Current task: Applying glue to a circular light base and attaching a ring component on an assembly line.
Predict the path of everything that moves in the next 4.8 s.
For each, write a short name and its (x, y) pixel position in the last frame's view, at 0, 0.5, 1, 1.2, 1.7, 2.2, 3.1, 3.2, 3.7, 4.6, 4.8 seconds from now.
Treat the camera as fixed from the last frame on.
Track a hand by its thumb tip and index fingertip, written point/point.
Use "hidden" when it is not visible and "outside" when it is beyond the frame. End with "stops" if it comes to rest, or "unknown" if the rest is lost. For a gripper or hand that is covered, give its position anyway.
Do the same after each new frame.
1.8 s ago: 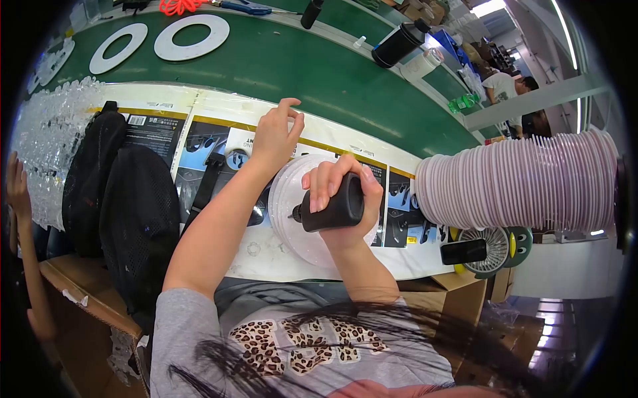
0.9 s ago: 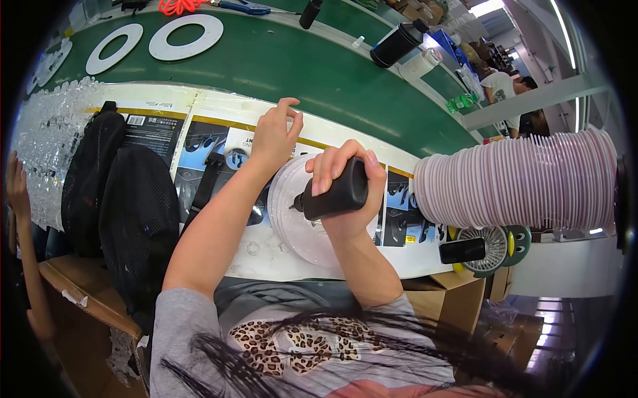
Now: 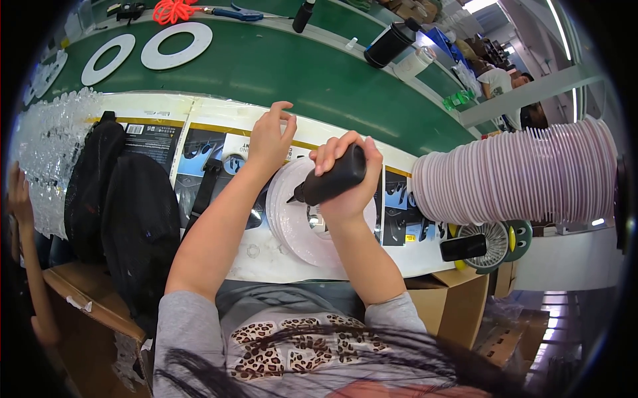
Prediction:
black glue bottle: (332, 179) (409, 178) (425, 201) (420, 198) (408, 200) (405, 210) (406, 212) (405, 213) (403, 212) (401, 228) (399, 229)
white glittery ring: (319, 211) (339, 214) (318, 179) (306, 75) (274, 61) stops
left hand: (293, 118)/(289, 107) (326, 234)/(333, 216) (306, 232)/(331, 211) (301, 116)/(326, 96) (279, 115)/(279, 101) (277, 110)/(279, 103) stops
right hand: (373, 139)/(342, 158) (438, 161)/(428, 164) (449, 188)/(444, 191) (444, 186)/(438, 189) (439, 183)/(422, 186) (440, 196)/(419, 202) (439, 192)/(421, 202) (438, 192)/(420, 202) (435, 190)/(416, 202) (427, 204)/(405, 229) (428, 206)/(402, 232)

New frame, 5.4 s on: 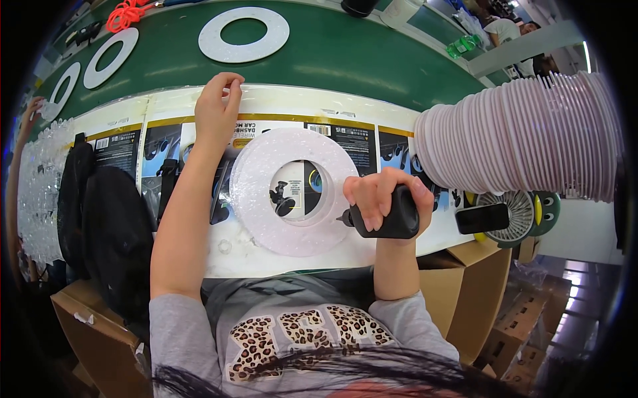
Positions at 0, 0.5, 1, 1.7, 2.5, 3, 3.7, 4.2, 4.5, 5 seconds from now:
black glue bottle: (382, 214) (391, 246) (385, 245) (365, 262) (360, 262) (353, 246) (360, 238) (415, 203) (410, 194) (413, 191)
right hand: (421, 180)/(390, 213) (438, 218)/(406, 243) (433, 218)/(397, 242) (419, 236)/(380, 262) (416, 235)/(377, 262) (412, 217)/(372, 244) (420, 206)/(379, 232) (467, 187)/(438, 195) (459, 175)/(430, 183) (461, 173)/(431, 180)

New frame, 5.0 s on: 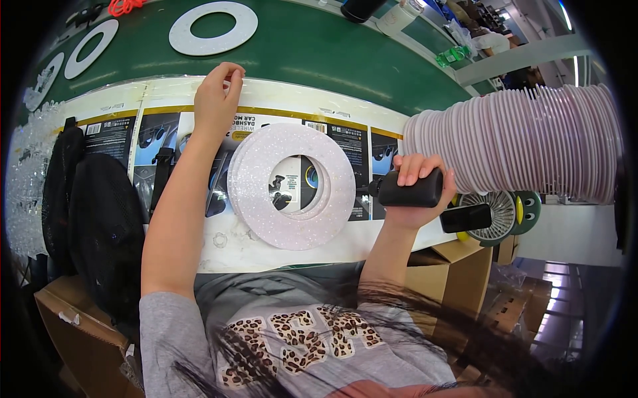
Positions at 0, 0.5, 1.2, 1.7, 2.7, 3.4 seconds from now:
black glue bottle: (407, 188) (410, 175) (405, 168) (381, 144) (383, 136) (351, 124)
right hand: (451, 172)/(424, 178) (455, 156)/(428, 162) (448, 149)/(422, 154) (430, 115)/(398, 124) (433, 105)/(398, 116) (391, 88)/(360, 105)

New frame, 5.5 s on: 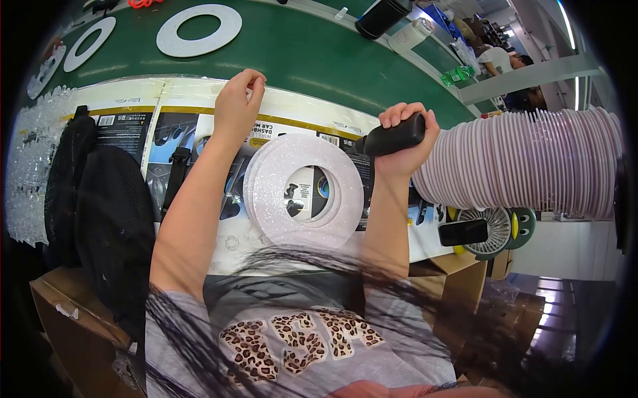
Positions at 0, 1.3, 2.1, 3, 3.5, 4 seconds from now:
black glue bottle: (391, 137) (379, 129) (384, 128) (395, 121) (393, 120) (382, 136)
white glittery ring: (306, 192) (306, 192) (306, 192) (302, 104) (317, 55) (317, 55)
right hand: (431, 113)/(405, 118) (417, 104)/(393, 110) (414, 127)/(400, 117) (421, 123)/(408, 113) (415, 117)/(403, 109) (376, 133)/(387, 113)

